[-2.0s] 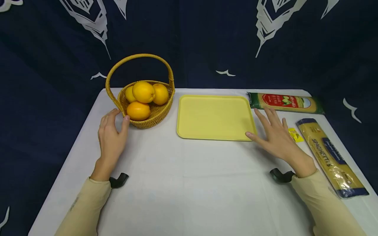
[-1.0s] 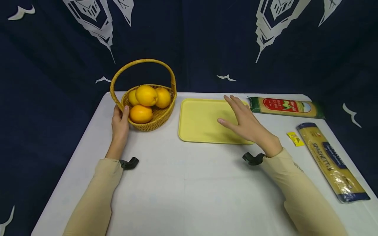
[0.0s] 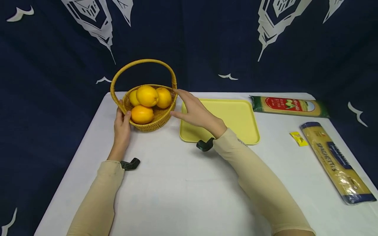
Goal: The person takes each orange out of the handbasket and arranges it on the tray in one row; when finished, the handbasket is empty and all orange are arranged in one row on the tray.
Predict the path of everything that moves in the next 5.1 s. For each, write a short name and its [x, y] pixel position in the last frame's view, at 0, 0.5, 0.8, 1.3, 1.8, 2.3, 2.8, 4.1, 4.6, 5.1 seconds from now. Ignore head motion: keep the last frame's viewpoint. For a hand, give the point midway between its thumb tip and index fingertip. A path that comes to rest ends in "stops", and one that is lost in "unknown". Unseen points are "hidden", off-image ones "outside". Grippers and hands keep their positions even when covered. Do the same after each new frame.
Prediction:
yellow-toned orange: [147, 96] [147, 96] [147, 96] [146, 97] [148, 98] [161, 96] [181, 97] [186, 102] stops
right hand: [176, 101] [157, 94] [152, 94] [151, 97] [152, 99] [166, 96] [185, 98] [191, 94] [177, 93] [161, 96]

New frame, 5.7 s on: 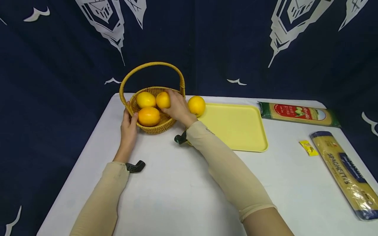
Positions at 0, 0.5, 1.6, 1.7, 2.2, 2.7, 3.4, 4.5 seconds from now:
yellow-toned orange: [164, 101] [164, 98] [190, 97] [195, 97] [213, 97] [215, 105] [217, 105] [214, 108]
right hand: [167, 100] [167, 97] [194, 94] [199, 93] [217, 94] [220, 102] [224, 96] [222, 94]

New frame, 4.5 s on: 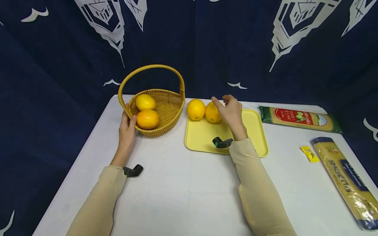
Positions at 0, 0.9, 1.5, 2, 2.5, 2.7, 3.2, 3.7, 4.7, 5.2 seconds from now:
darker orange: [148, 119] [148, 119] [148, 120] [147, 120] [152, 111] [160, 109] [193, 102] [220, 97] [234, 112] [236, 112]
right hand: [223, 98] [174, 103] [151, 115] [150, 119] [155, 109] [163, 106] [197, 99] [226, 93] [240, 108] [243, 104]

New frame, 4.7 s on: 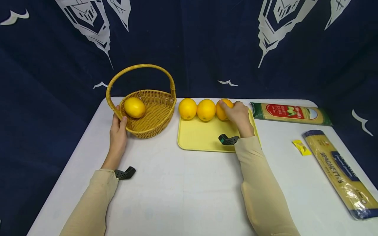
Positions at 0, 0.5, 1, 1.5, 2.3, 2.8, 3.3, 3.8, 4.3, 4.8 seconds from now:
right hand: [231, 105] [234, 101] [231, 103] [233, 101] [231, 102] [231, 96] [209, 95] [176, 106] [153, 106] [145, 100]

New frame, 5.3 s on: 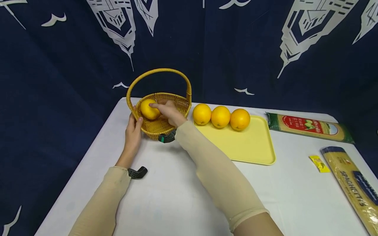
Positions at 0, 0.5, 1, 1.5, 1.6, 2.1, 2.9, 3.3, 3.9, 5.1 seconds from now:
yellow-toned orange: [150, 109] [148, 111] [150, 110] [160, 106] [163, 105] [186, 107] [233, 105] [257, 105] [264, 117] [260, 119]
right hand: [159, 104] [155, 109] [156, 108] [167, 104] [171, 103] [193, 106] [241, 104] [264, 104] [271, 114] [265, 115]

